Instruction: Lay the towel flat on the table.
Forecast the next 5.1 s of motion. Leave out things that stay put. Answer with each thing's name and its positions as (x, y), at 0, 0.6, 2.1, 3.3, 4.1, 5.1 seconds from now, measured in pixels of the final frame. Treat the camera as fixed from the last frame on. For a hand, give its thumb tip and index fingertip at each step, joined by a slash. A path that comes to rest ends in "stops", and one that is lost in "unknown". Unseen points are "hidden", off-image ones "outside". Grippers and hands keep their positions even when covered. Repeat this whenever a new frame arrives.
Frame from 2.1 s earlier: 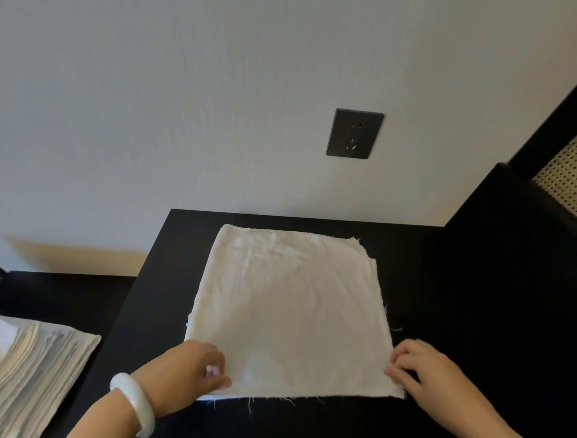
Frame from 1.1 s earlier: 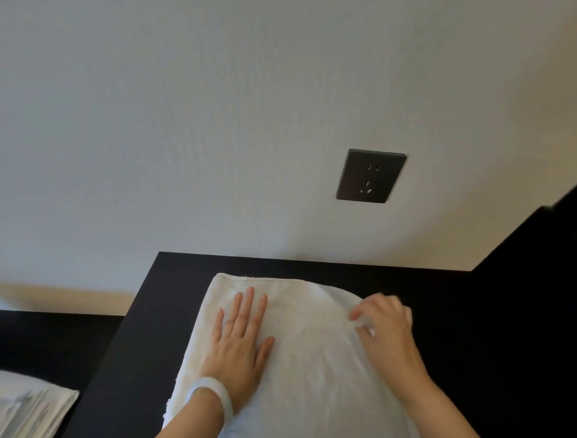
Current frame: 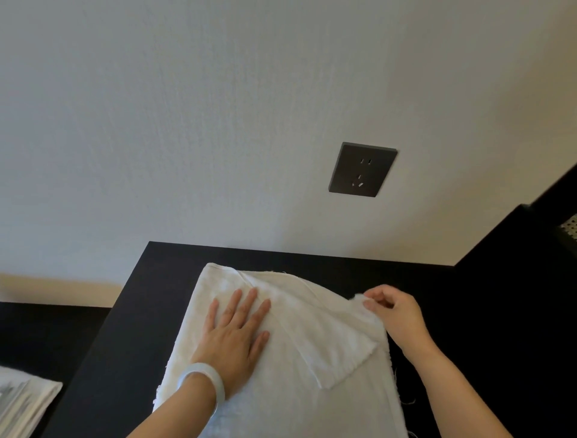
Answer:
left hand: (260, 332)/(258, 309) (262, 331)/(256, 309) (217, 257)/(224, 248) (189, 307)/(193, 315) (196, 301)/(196, 315) (209, 335)/(194, 303)
right hand: (364, 303)/(362, 295) (340, 371)/(331, 363) (368, 281)/(368, 285) (372, 333)/(378, 338) (371, 325)/(376, 332) (343, 341)/(361, 307)

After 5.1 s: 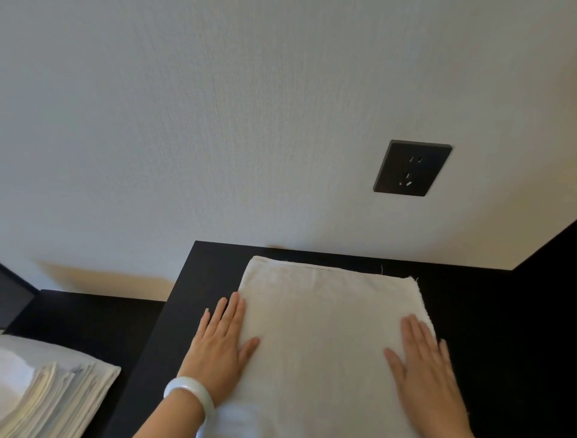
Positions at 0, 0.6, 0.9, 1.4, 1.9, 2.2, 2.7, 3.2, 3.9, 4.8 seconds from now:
white towel with frayed edges: (325, 348) (325, 348) (325, 348) (325, 348) (325, 348) (327, 355) (324, 379) (328, 378) (330, 379) (330, 372)
left hand: (255, 333)/(238, 301) (264, 281)/(244, 252) (288, 291)/(279, 259) (253, 343)/(241, 318) (262, 425)/(255, 382) outside/(235, 423) outside (236, 347)/(236, 364) (241, 312)/(237, 320) (239, 302)/(233, 314)
right hand: (391, 347)/(408, 312) (384, 288)/(403, 271) (385, 290)/(403, 271) (406, 351)/(422, 320) outside/(400, 382) outside outside (421, 379)/(423, 369) (409, 346)/(423, 331) (415, 324)/(416, 325)

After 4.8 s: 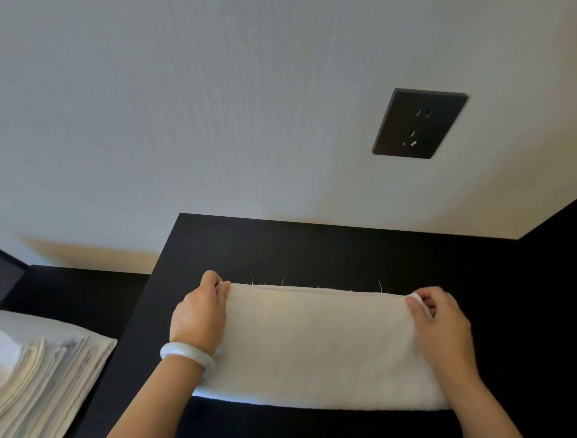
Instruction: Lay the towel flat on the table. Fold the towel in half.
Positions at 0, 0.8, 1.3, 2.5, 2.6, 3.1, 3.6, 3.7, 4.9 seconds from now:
white towel with frayed edges: (323, 345) (320, 342) (320, 342) (321, 358) (320, 354) (320, 354) (320, 354) (320, 354) (325, 361)
left hand: (225, 277)/(220, 289) (290, 308)/(289, 290) (256, 327)/(234, 300) (193, 382)/(192, 394) (187, 366)/(180, 366) (270, 323)/(257, 295) (267, 321)/(252, 296) (267, 328)/(254, 288) (215, 339)/(215, 337)
right hand: (412, 296)/(413, 297) (354, 304)/(358, 276) (388, 330)/(408, 294) (193, 341)/(204, 291) (196, 332)/(213, 299) (309, 318)/(316, 282) (297, 340)/(312, 307) (277, 349)/(289, 324) (423, 342)/(429, 331)

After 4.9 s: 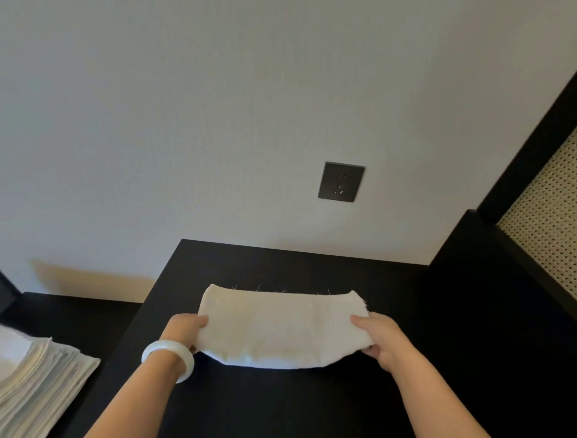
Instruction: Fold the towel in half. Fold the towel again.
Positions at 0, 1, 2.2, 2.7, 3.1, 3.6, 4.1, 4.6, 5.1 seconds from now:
white towel with frayed edges: (283, 329) (20, 423) outside outside outside outside outside outside outside
left hand: (205, 319)/(205, 321) outside outside outside outside outside outside outside outside
right hand: (351, 320)/(358, 317) (136, 339)/(144, 319) outside outside/(18, 354) (5, 378)/(42, 369) outside outside/(6, 410) outside outside

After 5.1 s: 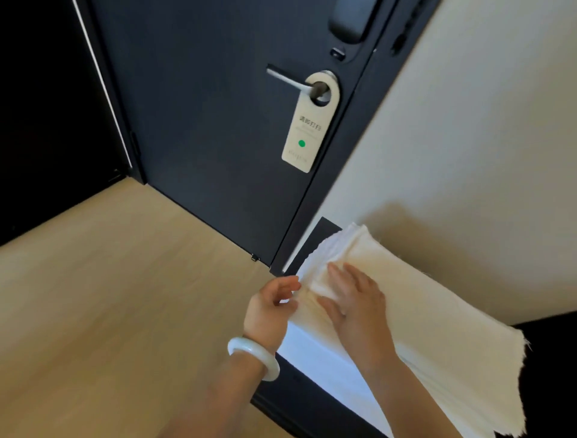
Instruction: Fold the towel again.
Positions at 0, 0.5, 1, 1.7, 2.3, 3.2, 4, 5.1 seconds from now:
white towel with frayed edges: (415, 325) (412, 329) (418, 323) (417, 318) (416, 311) (420, 318) (419, 322) (421, 332)
left hand: (292, 304)/(301, 283) (316, 286)/(308, 287) (315, 266)/(318, 273) (326, 254)/(318, 276) (328, 275)/(318, 272) (337, 275)/(327, 265) (335, 293)/(321, 271) (270, 305)/(283, 293)
right hand: (321, 294)/(330, 263) (336, 286)/(337, 270) (328, 288)/(336, 272) (338, 301)/(340, 271) (445, 364)/(443, 352) (509, 378)/(521, 388) (504, 427)/(500, 421) (319, 325)/(333, 282)

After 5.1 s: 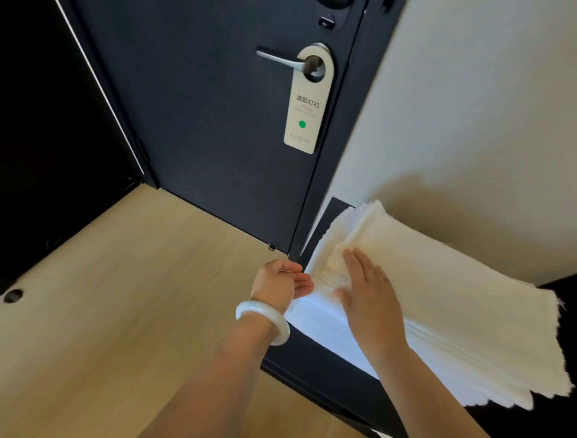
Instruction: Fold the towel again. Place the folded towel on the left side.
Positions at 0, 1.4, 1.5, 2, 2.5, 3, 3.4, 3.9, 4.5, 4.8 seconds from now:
white towel with frayed edges: (442, 296) (430, 306) (434, 307) (436, 306) (436, 309) (444, 311) (434, 308) (427, 301) (411, 300) (417, 296)
left hand: (288, 285)/(299, 272) (298, 288)/(311, 269) (288, 296)/(299, 275) (289, 318)/(294, 290) (295, 320)/(301, 287) (315, 300)/(306, 291) (287, 310)/(284, 306) (288, 328)/(285, 313) (292, 305)/(291, 307) (305, 265)/(310, 254)
right hand: (338, 300)/(347, 257) (330, 292)/(338, 257) (310, 308)/(333, 259) (324, 287)/(347, 254) (311, 293)/(342, 255) (332, 277)/(360, 252) (319, 315)/(337, 267) (310, 321)/(331, 267) (292, 301)/(321, 271) (326, 238)/(336, 219)

